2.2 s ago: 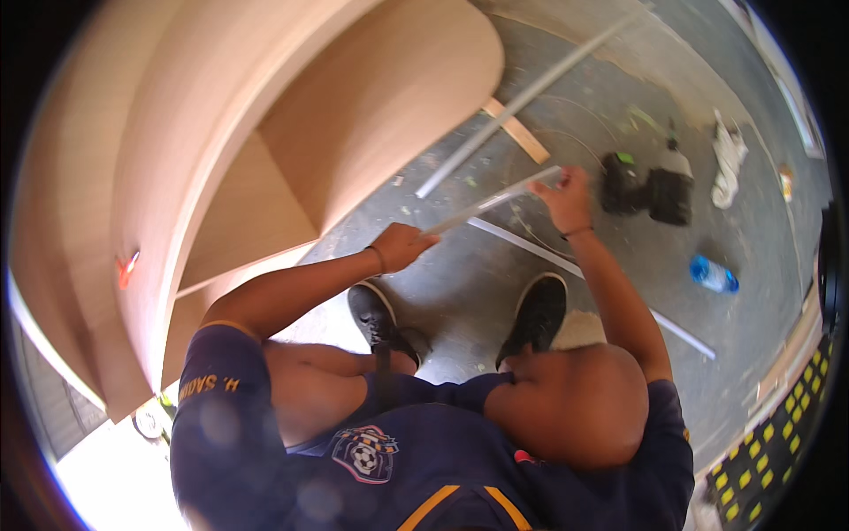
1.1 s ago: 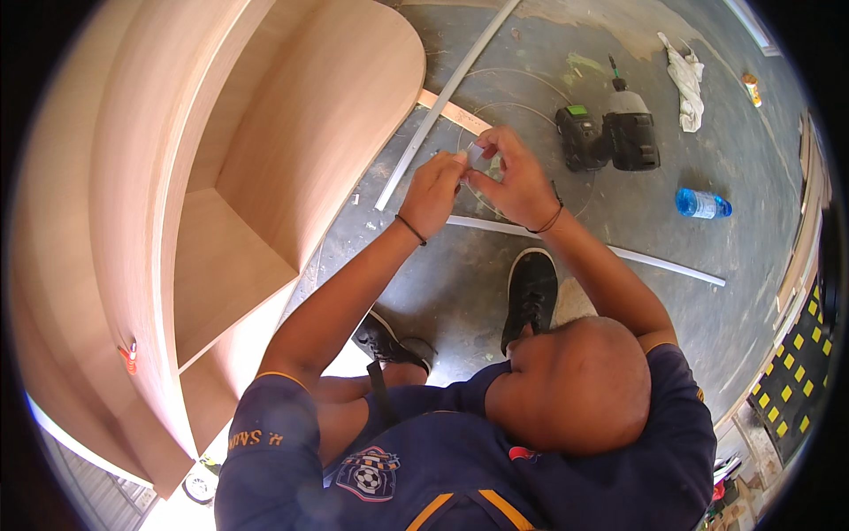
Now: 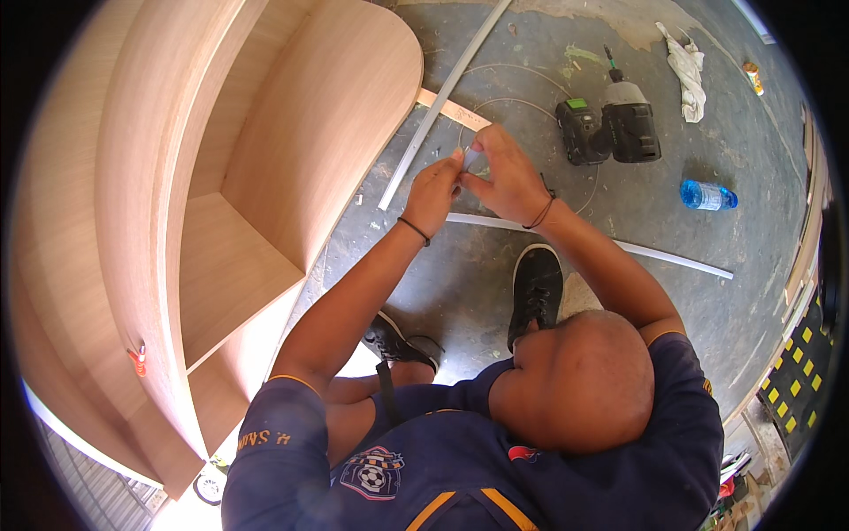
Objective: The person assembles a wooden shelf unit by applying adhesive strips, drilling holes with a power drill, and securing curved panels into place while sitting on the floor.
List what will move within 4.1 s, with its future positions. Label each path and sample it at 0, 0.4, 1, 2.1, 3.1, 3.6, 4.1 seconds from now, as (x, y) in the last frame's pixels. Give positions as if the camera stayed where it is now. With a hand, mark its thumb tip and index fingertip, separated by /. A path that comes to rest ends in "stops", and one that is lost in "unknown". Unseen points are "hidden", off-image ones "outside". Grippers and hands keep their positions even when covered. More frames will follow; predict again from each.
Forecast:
aluminium channel strip: (468, 159) (413, 257) (391, 222) (409, 222) (399, 174) (422, 83) (330, 70)
white plastic cover strip: (474, 157) (415, 254) (372, 255) (421, 220) (419, 189) (505, 138) (585, 194)
left hand: (459, 151)/(464, 183) (456, 141)/(464, 180) (405, 101)/(426, 130) (436, 75)/(439, 111) (430, 163)/(420, 186) (465, 66)/(449, 78) (362, 51)/(343, 70)
right hand: (466, 175)/(479, 148) (466, 166)/(482, 145) (469, 185)/(484, 176) (431, 204)/(422, 183) (509, 104)/(487, 111) (621, 82)/(594, 83) (701, 108)/(673, 99)

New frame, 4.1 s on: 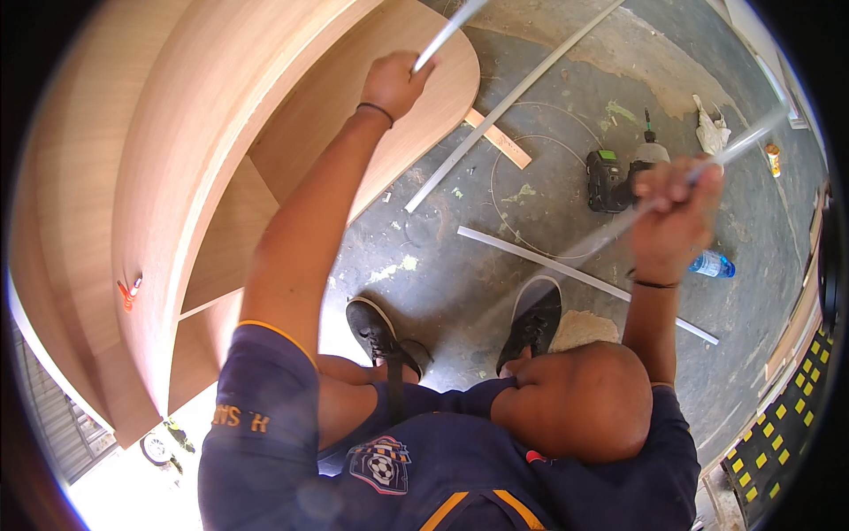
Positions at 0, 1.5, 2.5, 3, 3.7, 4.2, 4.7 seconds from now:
aluminium channel strip: (418, 66) (428, 228) (507, 150) (507, 150) (507, 150) (429, 229) (421, 222)
white plastic cover strip: (617, 227) (603, 286) (587, 280) stops
black and green cordless drill: (626, 177) (626, 177) (605, 188) (543, 201) (547, 197) (554, 213) (514, 174)
left hand: (441, 60)/(417, 71) (440, 219)/(430, 222) (484, 157)/(493, 158) (498, 151)/(510, 154) (498, 145)/(521, 166) (442, 232)/(430, 220) (467, 194)/(457, 193)
right hand: (719, 178)/(699, 166) (568, 271)/(573, 259) (599, 193)/(611, 178) (552, 238)/(552, 214) (558, 229)/(559, 210) (566, 231)/(570, 216) (586, 175)/(579, 157)

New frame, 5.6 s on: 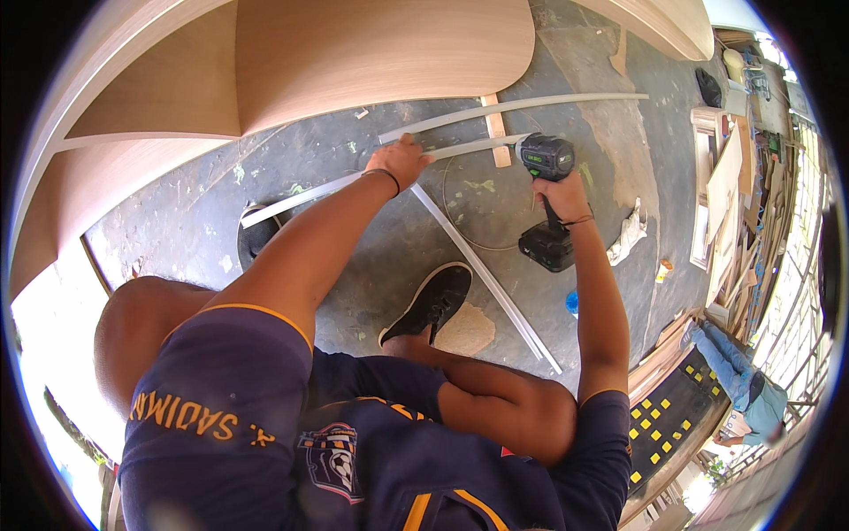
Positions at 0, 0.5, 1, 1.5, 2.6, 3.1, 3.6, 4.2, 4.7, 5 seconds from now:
black and green cordless drill: (547, 173) (545, 168) (544, 165) stops

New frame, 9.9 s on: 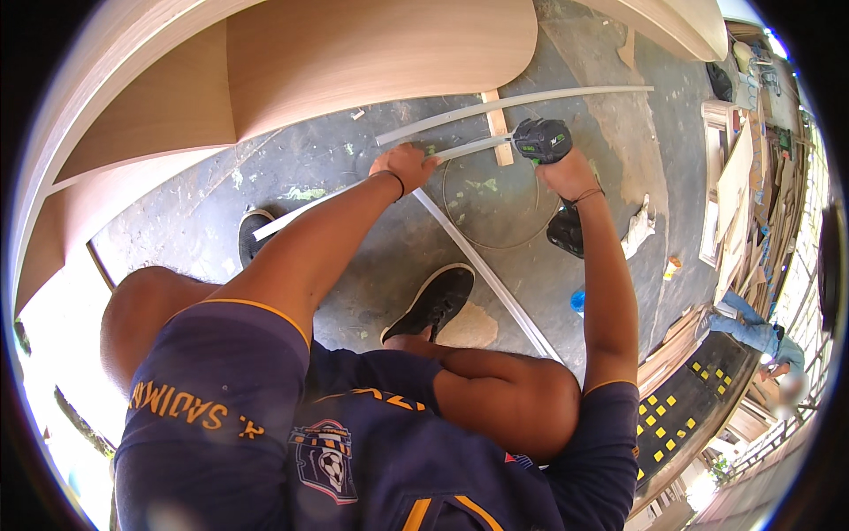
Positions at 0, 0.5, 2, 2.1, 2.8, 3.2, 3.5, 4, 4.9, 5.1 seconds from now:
black and green cordless drill: (545, 151) (545, 152) (546, 153) (546, 154) (547, 153) (546, 154) (547, 154) (546, 153) (553, 178) (567, 181)
right hand: (539, 169)/(543, 159) (543, 167)/(546, 160) (542, 169)/(545, 163) (540, 170)/(544, 162) (541, 171)/(546, 164) (540, 171)/(544, 163) (540, 171)/(544, 163) (539, 170)/(544, 162) (542, 188)/(540, 180) (555, 196)/(550, 180)

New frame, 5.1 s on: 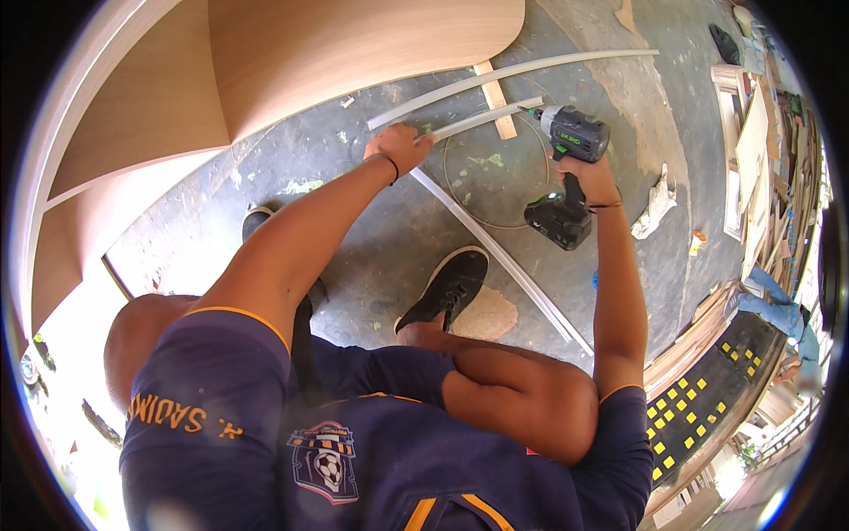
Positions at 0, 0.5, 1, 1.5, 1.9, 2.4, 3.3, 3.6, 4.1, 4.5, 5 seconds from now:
black and green cordless drill: (574, 149) (619, 188) (626, 199) (586, 146) (553, 141) (552, 135) (548, 131) (552, 130) (556, 124) stops
right hand: (562, 166)/(556, 149) (616, 208)/(593, 168) (615, 234)/(591, 184) (575, 161)/(571, 143) (543, 155)/(544, 151) (545, 151)/(546, 144) (541, 145)/(547, 139) (543, 143)/(546, 141) (539, 134)/(547, 131) (543, 140)/(547, 130) (546, 140)/(549, 130)

